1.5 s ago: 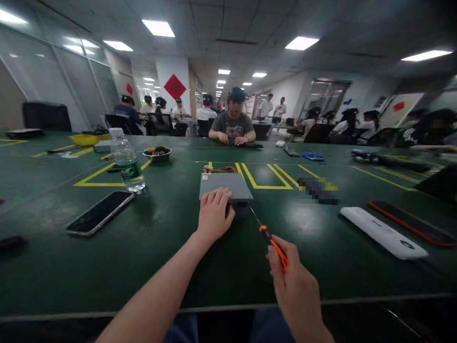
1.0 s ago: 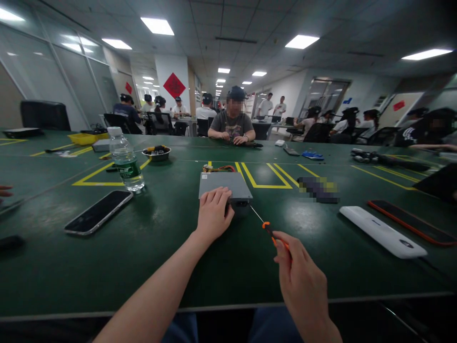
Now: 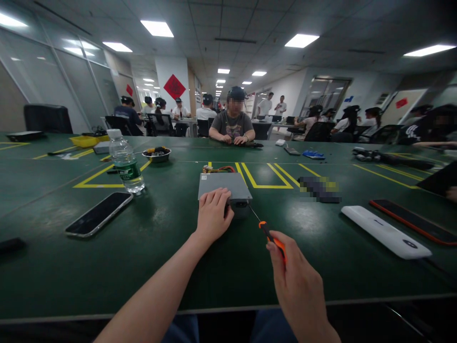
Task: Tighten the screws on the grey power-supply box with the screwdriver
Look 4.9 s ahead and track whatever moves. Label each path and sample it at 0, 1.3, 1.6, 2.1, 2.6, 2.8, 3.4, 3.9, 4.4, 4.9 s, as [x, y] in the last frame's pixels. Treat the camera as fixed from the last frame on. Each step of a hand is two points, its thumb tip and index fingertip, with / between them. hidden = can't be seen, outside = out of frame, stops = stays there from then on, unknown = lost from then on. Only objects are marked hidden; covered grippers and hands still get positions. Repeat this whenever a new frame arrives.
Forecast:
orange and black screwdriver: [266, 229] [268, 225] [264, 227] [264, 230] [266, 232] [260, 233] [255, 230] [242, 232] [245, 231] [246, 230]
right hand: [271, 248]/[269, 236] [277, 243]/[273, 228] [270, 250]/[264, 228] [268, 247]/[266, 231] [272, 250]/[272, 237] [269, 256]/[267, 240] [262, 249]/[261, 235] [243, 254]/[241, 235] [249, 256]/[239, 237] [250, 255]/[242, 235]

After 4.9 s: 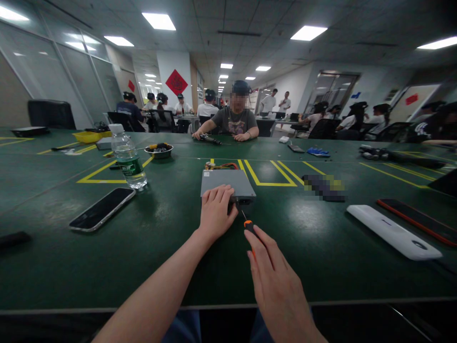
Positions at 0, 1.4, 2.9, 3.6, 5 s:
orange and black screwdriver: [250, 228] [249, 231] [254, 230] [253, 232] [269, 231]
right hand: [254, 254]/[245, 233] [253, 254]/[248, 237] [252, 246]/[257, 237] [257, 245]/[258, 247] [274, 245]/[276, 243]

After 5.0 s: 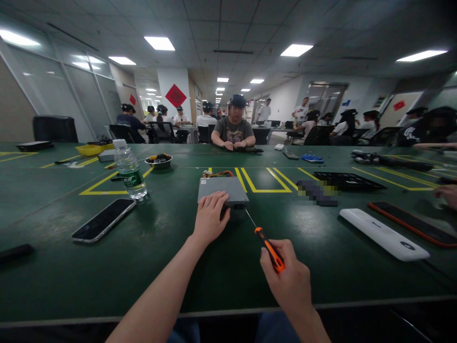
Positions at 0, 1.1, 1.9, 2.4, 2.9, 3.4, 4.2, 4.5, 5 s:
orange and black screwdriver: [261, 235] [260, 231] [264, 231] [259, 230] [262, 230] [259, 228] [255, 230] stops
right hand: [265, 249]/[268, 247] [264, 249]/[260, 240] [269, 248]/[265, 239] [263, 251]/[258, 242] [262, 248]/[261, 237] [262, 249]/[258, 238] [259, 250]/[255, 236] [259, 249]/[257, 235] [259, 252]/[250, 237]

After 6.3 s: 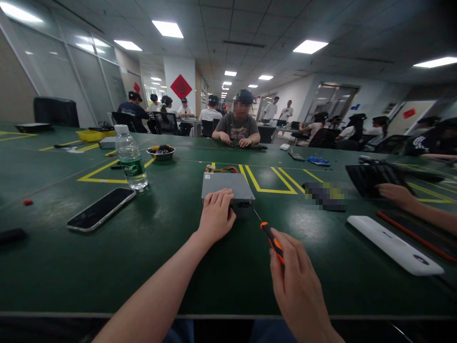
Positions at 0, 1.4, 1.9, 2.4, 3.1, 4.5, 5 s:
orange and black screwdriver: [267, 231] [273, 229] [270, 232] [259, 234] [252, 234] hidden hidden
right hand: [275, 252]/[273, 232] [280, 246]/[279, 235] [277, 251]/[278, 237] [266, 251]/[266, 238] [259, 254]/[253, 241] unknown

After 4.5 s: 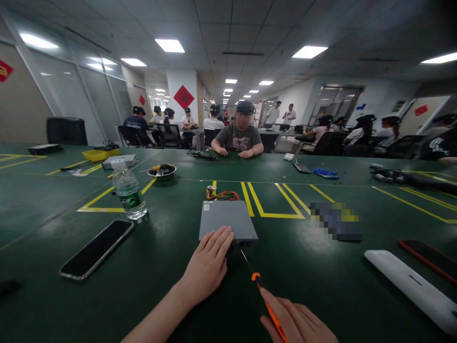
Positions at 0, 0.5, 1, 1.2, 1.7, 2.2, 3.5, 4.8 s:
orange and black screwdriver: hidden hidden [252, 288] [250, 289] [244, 286] [247, 286] [248, 286] [276, 228]
left hand: [222, 256]/[235, 235] [230, 248]/[236, 235] [230, 248]/[236, 235] [230, 248]/[235, 235] [228, 245]/[234, 234] [228, 245]/[234, 234] [232, 240]/[234, 235] [213, 236]/[209, 218]

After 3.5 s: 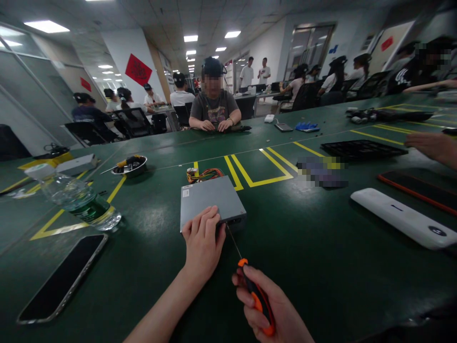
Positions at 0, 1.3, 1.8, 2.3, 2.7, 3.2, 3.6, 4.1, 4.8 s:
orange and black screwdriver: [245, 270] [266, 199] [261, 210] [254, 201] [266, 226] [256, 255] [258, 250] [260, 249] [254, 251]
grey power-supply box: [212, 204] [214, 210] [214, 208] [206, 204] [205, 204] stops
left hand: [220, 225]/[221, 219] [196, 228]/[187, 209] unknown
right hand: [244, 264]/[238, 276] [258, 198]/[255, 200] [255, 209]/[249, 208] [249, 202]/[243, 201] [275, 247]/[272, 219] [265, 273]/[265, 263] [266, 268]/[267, 257] [268, 268]/[267, 257] [263, 281]/[259, 258]

